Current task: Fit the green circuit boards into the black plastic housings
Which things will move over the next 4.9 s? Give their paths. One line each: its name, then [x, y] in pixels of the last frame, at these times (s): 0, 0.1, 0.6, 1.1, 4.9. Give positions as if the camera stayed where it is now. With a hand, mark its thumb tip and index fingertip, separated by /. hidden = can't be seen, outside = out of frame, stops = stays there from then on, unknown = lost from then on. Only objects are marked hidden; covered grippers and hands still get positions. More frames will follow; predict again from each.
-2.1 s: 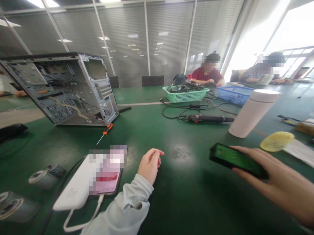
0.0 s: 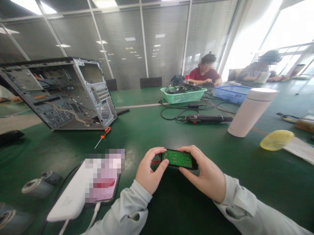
green circuit board: [179, 159] [179, 160] [180, 159] [181, 160] [154, 148]
left hand: [165, 160]/[167, 152] [166, 160]/[166, 154] [167, 162]/[168, 155] [168, 163]/[168, 157] [151, 151]/[159, 151]

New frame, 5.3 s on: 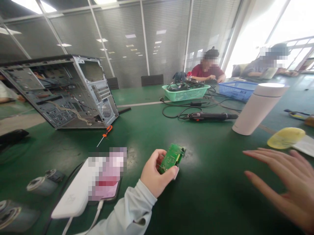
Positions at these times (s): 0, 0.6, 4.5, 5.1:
green circuit board: [172, 160] [182, 172] hidden hidden
green circuit board: hidden hidden [260, 159] [173, 156]
black plastic housing: hidden hidden [260, 165] [174, 164]
left hand: [176, 166]/[169, 157] [179, 180]/[182, 163] [160, 155]/[163, 151] [155, 149]/[163, 149]
right hand: [249, 171]/[248, 153] [186, 177]/[180, 160] [254, 167]/[248, 147] [174, 168]/[175, 159]

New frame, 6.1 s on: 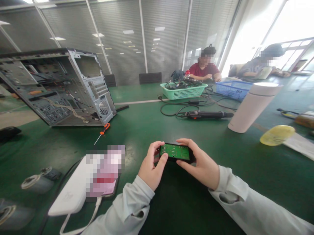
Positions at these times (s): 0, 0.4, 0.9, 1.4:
black plastic housing: [177, 154] [179, 155] [178, 156] [178, 161]
left hand: [166, 155]/[164, 145] [170, 157]/[166, 151] stops

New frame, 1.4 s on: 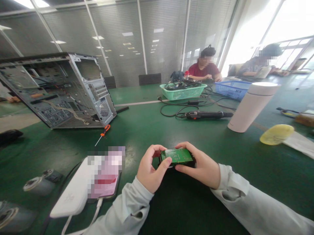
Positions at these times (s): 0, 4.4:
green circuit board: [177, 157] [154, 143]
left hand: [169, 157]/[165, 152] [149, 141]/[156, 147]
right hand: [177, 165]/[176, 150] [233, 165]/[227, 154]

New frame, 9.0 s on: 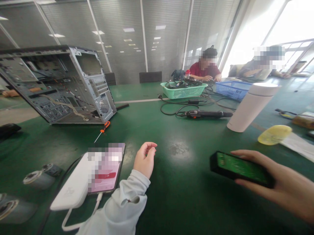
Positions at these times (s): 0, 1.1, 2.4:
green circuit board: [242, 168] hidden [178, 152]
black plastic housing: [241, 170] [175, 161] [179, 153]
left hand: [155, 148]/[157, 147] [149, 141]/[160, 155] [167, 155]/[167, 149]
right hand: [224, 177]/[222, 157] [178, 156]/[170, 171] [178, 158]/[179, 146]

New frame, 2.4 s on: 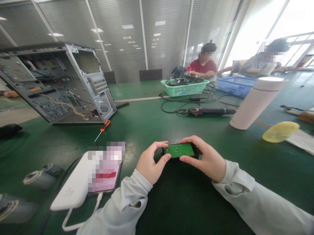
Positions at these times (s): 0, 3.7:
green circuit board: [179, 151] [156, 139]
left hand: [168, 154]/[168, 148] [150, 140]/[161, 143]
right hand: [180, 157]/[181, 145] [274, 154]/[261, 136]

